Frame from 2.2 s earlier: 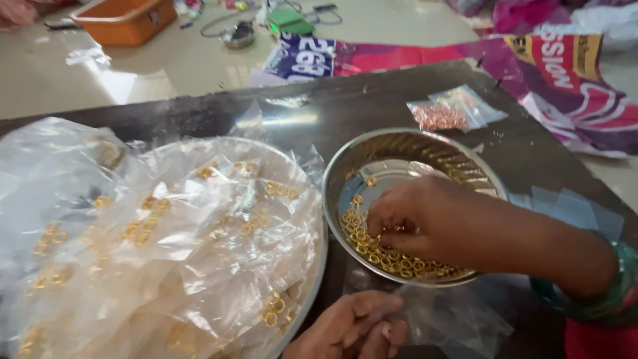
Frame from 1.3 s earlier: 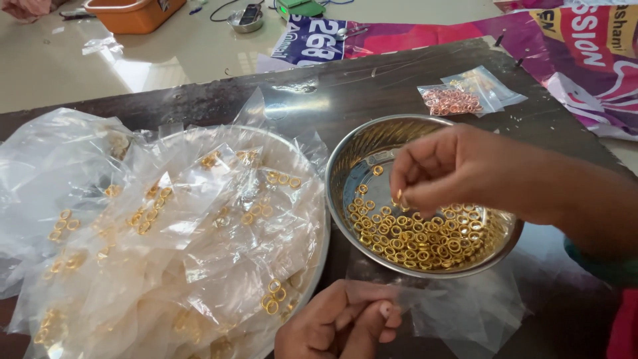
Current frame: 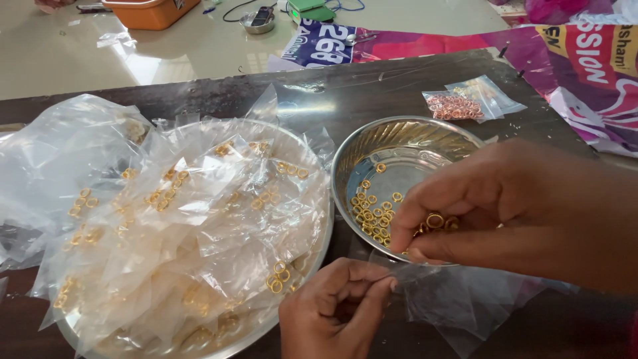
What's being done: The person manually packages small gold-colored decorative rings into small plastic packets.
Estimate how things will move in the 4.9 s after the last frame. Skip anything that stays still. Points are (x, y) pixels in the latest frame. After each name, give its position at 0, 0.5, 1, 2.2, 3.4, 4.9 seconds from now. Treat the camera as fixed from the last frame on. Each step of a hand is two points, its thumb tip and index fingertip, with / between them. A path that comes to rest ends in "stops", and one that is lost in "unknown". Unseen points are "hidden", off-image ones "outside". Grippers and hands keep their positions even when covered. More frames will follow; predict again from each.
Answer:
small clear plastic packet: (399, 272) (399, 272) (396, 270) (395, 271) (382, 275) (381, 273)
bunch of small gold rings: (437, 222) (437, 214) (434, 213) (440, 224) (396, 242) (393, 280)
left hand: (383, 283)/(382, 275) (381, 291)/(379, 255) (383, 289)/(374, 251) (387, 294)/(374, 259) (386, 297)/(373, 249) (366, 279)/(370, 238)
right hand: (422, 260)/(410, 250) (423, 250)/(405, 240) (417, 246)/(396, 234) (420, 253)/(406, 239) (398, 269)/(384, 262) (373, 272)/(369, 256)

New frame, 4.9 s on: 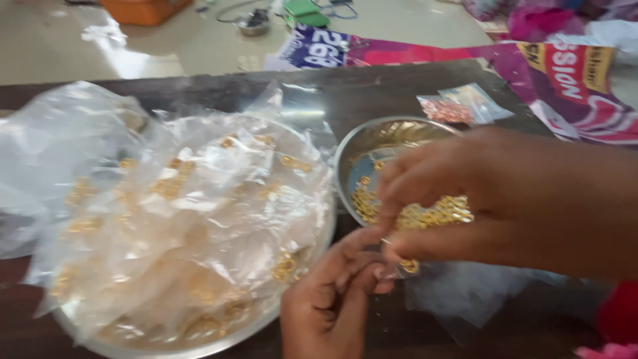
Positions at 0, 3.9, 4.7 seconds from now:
small clear plastic packet: hidden (406, 271) (417, 284)
left hand: (377, 268)/(381, 228) (382, 279)/(391, 277) (405, 286)/(406, 278)
right hand: (396, 253)/(390, 239) (592, 312)/(574, 242) (421, 227)/(418, 185)

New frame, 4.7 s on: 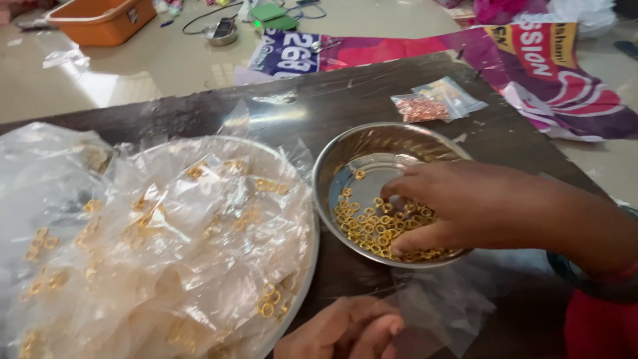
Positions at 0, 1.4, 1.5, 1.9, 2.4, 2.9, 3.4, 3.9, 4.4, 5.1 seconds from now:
small clear plastic packet: (404, 307) (400, 282) (399, 292) (404, 293) (398, 289) (392, 290) stops
bunch of small gold rings: hidden (426, 212) (426, 214) (433, 231) (436, 188) (423, 242) (403, 243) (390, 245) (394, 245) (393, 286)
left hand: (392, 311)/(392, 301) (377, 299)/(374, 286) (401, 314)/(401, 304) (399, 316)/(397, 301) (393, 308)/(391, 296) (386, 302)/(379, 289) (387, 304)/(381, 288) (382, 299)/(374, 284) stops
right hand: (401, 245)/(395, 199) (419, 257)/(415, 259) (419, 256)/(417, 251) (425, 287)/(431, 283) (411, 225)/(419, 221) (416, 283)/(402, 289) (394, 283)/(390, 276) (397, 276)/(400, 274) (392, 280)/(395, 276) (391, 284)/(391, 281)

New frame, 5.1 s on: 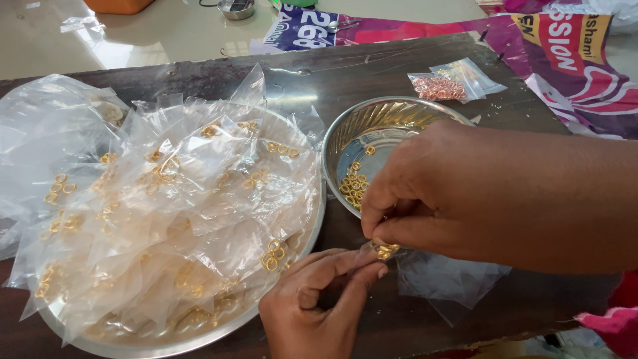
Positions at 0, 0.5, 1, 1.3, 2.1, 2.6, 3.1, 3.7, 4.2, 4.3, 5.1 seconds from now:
small clear plastic packet: (381, 252) (377, 251) (365, 245) (377, 236) (454, 120) (443, 138) (436, 145) (439, 151) (446, 154) (444, 147) (434, 160)
bunch of small gold rings: (386, 249) (386, 250) (380, 245) (393, 237) (452, 118) (451, 148) (451, 140) (452, 131) (453, 135) (453, 135) (454, 141)
left hand: (375, 268)/(365, 251) (365, 264)/(364, 253) (358, 258)/(358, 245) (370, 252)/(371, 231) (389, 254)/(378, 232) (379, 250)/(372, 232) (392, 255)/(382, 228) (396, 261)/(386, 229) (398, 261)/(389, 232) (398, 260)/(389, 230) (403, 255)/(396, 229)
right hand: (384, 244)/(384, 244) (426, 194)/(414, 188) (422, 267)/(397, 233) (404, 239)/(389, 221) (472, 127)/(450, 123) (466, 132)/(437, 131) (448, 147)/(433, 134) (440, 151)/(430, 145) (461, 139)/(454, 134) (468, 138)/(457, 131) (456, 155)/(437, 152)

